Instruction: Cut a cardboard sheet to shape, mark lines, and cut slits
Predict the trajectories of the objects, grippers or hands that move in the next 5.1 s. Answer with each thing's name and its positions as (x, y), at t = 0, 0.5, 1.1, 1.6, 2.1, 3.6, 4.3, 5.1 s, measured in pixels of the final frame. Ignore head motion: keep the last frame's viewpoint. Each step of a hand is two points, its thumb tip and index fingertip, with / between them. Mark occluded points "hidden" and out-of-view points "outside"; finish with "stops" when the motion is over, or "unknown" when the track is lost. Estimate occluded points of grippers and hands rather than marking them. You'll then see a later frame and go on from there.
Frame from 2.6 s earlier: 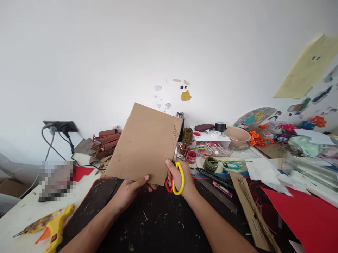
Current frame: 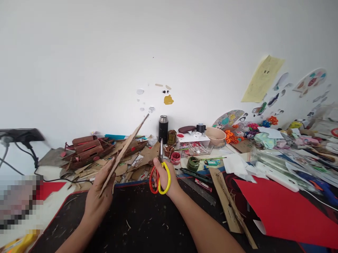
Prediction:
brown cardboard sheet with printed text: (124, 151) (137, 162) (145, 151) (137, 155) (131, 153) (119, 156) (126, 158) (121, 157)
scissors with red and yellow handles: (161, 167) (163, 166) (168, 165) (161, 168) (161, 167) (169, 161) (170, 160) (166, 163)
left hand: (120, 175)/(119, 165) (122, 177)/(134, 167) (113, 166)/(117, 161) (120, 172)/(121, 172) (118, 170)/(117, 168) (97, 168)/(101, 165) (103, 166)/(105, 165) (99, 169)/(102, 167)
right hand: (152, 156)/(154, 169) (152, 159)/(159, 173) (160, 154)/(164, 168) (153, 158)/(156, 169) (154, 156)/(155, 166) (168, 147)/(165, 164) (166, 148)/(164, 165) (161, 151)/(162, 167)

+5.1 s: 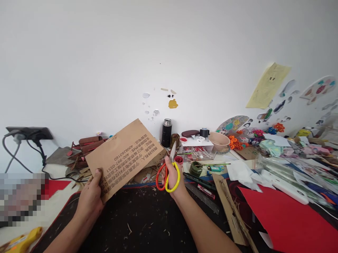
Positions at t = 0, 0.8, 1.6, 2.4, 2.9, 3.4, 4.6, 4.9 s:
brown cardboard sheet with printed text: (125, 158) (136, 159) (137, 169) (121, 148) (123, 151) (123, 149) (96, 142) (93, 142)
scissors with red and yellow handles: (170, 167) (170, 167) (181, 160) (169, 166) (168, 167) (169, 166) (151, 180) (151, 179)
left hand: (103, 169)/(106, 168) (119, 171)/(118, 166) (112, 175)/(113, 169) (117, 172)/(112, 160) (118, 174)/(114, 163) (118, 174)/(114, 162) (89, 163)/(79, 161) (85, 164)/(75, 162)
right hand: (165, 154)/(165, 170) (165, 154)/(164, 167) (172, 151)/(173, 161) (161, 156)/(161, 162) (162, 155)/(164, 170) (162, 154)/(163, 171) (138, 180)/(139, 182) (138, 182)/(140, 183)

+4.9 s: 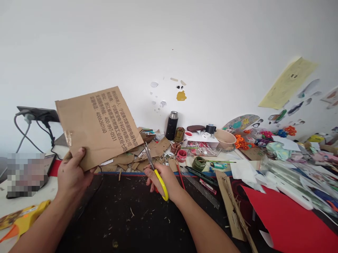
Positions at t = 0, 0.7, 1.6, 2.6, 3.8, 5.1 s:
brown cardboard sheet with printed text: (99, 127) (108, 130) (111, 133) (115, 135) (114, 134) (117, 136)
left hand: (91, 149)/(82, 146) (99, 152)/(91, 146) (102, 153)/(93, 146) (105, 154)/(97, 149) (104, 154)/(97, 148) (109, 155)/(101, 149)
right hand: (141, 170)/(143, 172) (143, 166)/(144, 171) (144, 166)/(147, 172) (145, 165)/(151, 176) (141, 170)/(146, 171) (145, 169)/(150, 178)

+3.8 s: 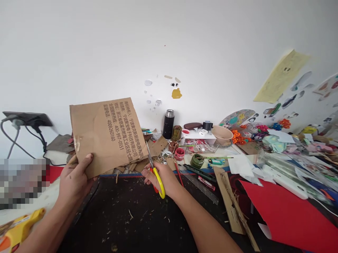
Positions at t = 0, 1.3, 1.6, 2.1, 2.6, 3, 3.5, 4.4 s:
brown cardboard sheet with printed text: (108, 136) (111, 138) (114, 138) (116, 140) (123, 143) (125, 145) (130, 143) (109, 154)
scissors with red and yellow handles: (153, 168) (153, 171) (155, 168) (163, 163) (163, 163) (163, 165) (166, 161) (152, 184)
left hand: (99, 157)/(91, 151) (104, 158)/(95, 152) (106, 160)/(97, 151) (106, 159)/(99, 152) (110, 159)/(105, 156) (112, 159)/(107, 154) (115, 158)/(116, 149) (83, 151)/(86, 151)
right hand: (139, 171)/(144, 172) (143, 169)/(149, 178) (143, 166)/(149, 174) (155, 152)/(158, 164) (155, 153)/(158, 166) (156, 152)/(158, 168) (163, 150)/(163, 167) (134, 183)/(137, 186)

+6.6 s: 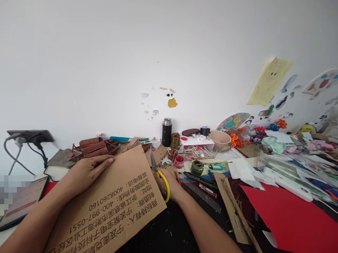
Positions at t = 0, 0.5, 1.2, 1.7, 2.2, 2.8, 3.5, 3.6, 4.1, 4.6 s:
brown cardboard sheet with printed text: (111, 205) (100, 209) (103, 210) (99, 212) (85, 214) (83, 217) (84, 219) (84, 220) (85, 220) (87, 219)
scissors with red and yellow handles: (158, 173) (151, 178) (152, 177) (151, 176) (151, 176) (149, 178) stops
left hand: (113, 158)/(116, 160) (112, 162)/(113, 164) (117, 163)/(116, 165) (116, 162)/(115, 164) (117, 158)/(113, 164) (116, 161)/(112, 165) (114, 164)/(112, 167) stops
right hand: (148, 174)/(146, 180) (138, 184)/(138, 185) (138, 179)/(147, 185) (138, 178)/(147, 185) (141, 177)/(149, 184) (136, 180)/(147, 183) stops

